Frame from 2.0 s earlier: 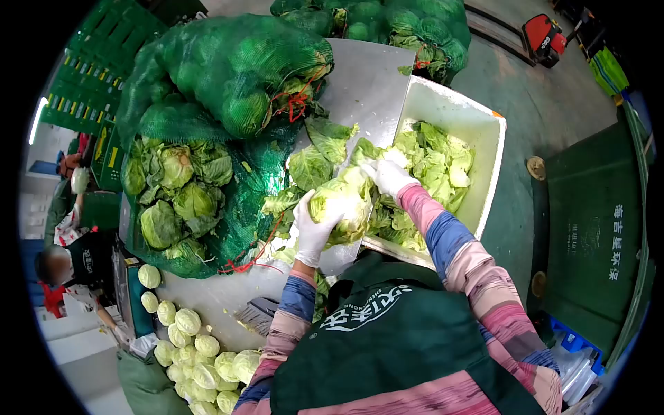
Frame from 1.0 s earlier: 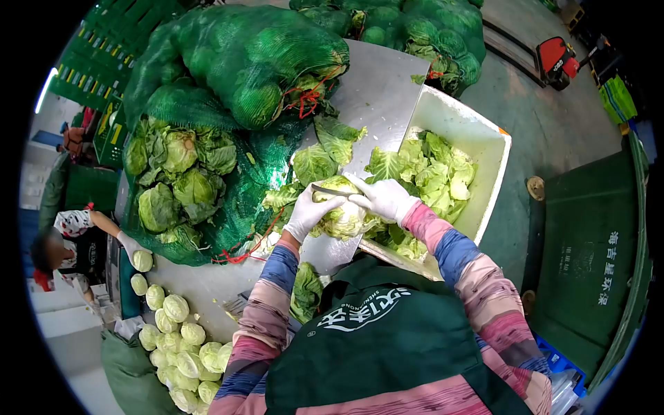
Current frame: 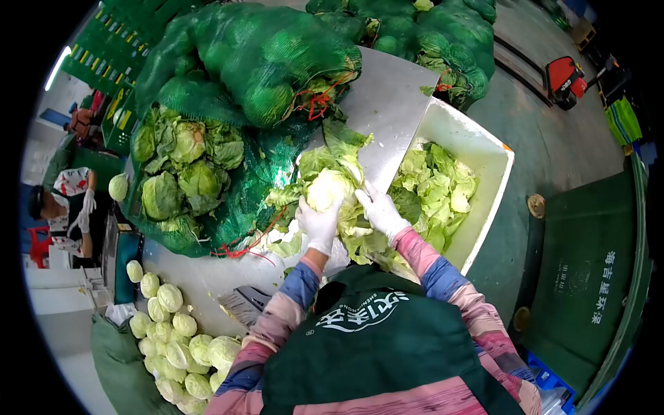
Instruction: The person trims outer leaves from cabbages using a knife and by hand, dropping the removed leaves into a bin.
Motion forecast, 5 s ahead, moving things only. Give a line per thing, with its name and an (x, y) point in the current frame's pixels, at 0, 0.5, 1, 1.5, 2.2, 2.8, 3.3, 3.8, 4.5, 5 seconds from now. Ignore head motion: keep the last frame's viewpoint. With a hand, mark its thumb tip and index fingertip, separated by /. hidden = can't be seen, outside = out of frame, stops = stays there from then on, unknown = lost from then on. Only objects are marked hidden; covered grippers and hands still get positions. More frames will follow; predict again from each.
pale green cabbage: (329, 193) (331, 196) (330, 205) (335, 196) (331, 210) (328, 214) (334, 203) (341, 214) (329, 211) (332, 207)
trimming knife: (357, 182) (336, 181) (376, 176) (337, 184) (344, 174) (368, 170) (336, 199) (358, 153) (350, 200) (351, 198)
left hand: (339, 199)/(301, 195) (345, 212)/(310, 184) (332, 226)/(303, 194) (350, 211)/(316, 185) (340, 229)/(308, 204) (330, 236)/(295, 213) (351, 218)/(311, 191) (352, 235)/(317, 201) (339, 233)/(310, 198) (343, 228)/(311, 197)
right hand: (358, 193)/(364, 180) (349, 190)/(354, 170) (378, 185)/(387, 174) (347, 196)/(359, 175) (341, 201)/(358, 180) (364, 197)/(376, 187) (349, 212)/(356, 186) (369, 167)/(371, 160) (338, 214)/(360, 178) (334, 209)/(356, 200)

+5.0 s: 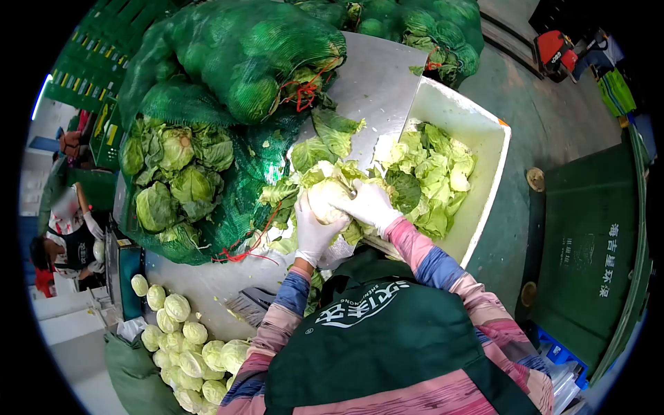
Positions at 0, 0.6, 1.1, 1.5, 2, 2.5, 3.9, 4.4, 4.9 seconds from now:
pale green cabbage: (329, 200) (328, 199) (323, 201) (317, 200) (299, 197) (313, 215) (169, 316) stops
trimming knife: (348, 188) (330, 201) (342, 178) (348, 163) (349, 173) (349, 185) (356, 209) (342, 214) (354, 217)
bunch of loose cabbage leaves: (363, 222) (363, 222) (363, 222) (362, 213) (411, 199) (427, 189) stops
left hand: (343, 220)/(306, 191) (342, 219)/(304, 189) (337, 218)/(303, 189) (306, 213)/(297, 190) (273, 211)/(309, 192) (290, 227)/(310, 211) (146, 198)/(145, 224) (138, 209)/(146, 219) (149, 214)/(142, 219)
right hand: (332, 201)/(353, 190) (342, 210)/(350, 181) (342, 190)/(351, 183) (349, 181)/(356, 180) (417, 185)/(429, 176) (354, 198)/(359, 179) (373, 222)/(375, 210) (365, 226)/(368, 214) (378, 229)/(383, 216)

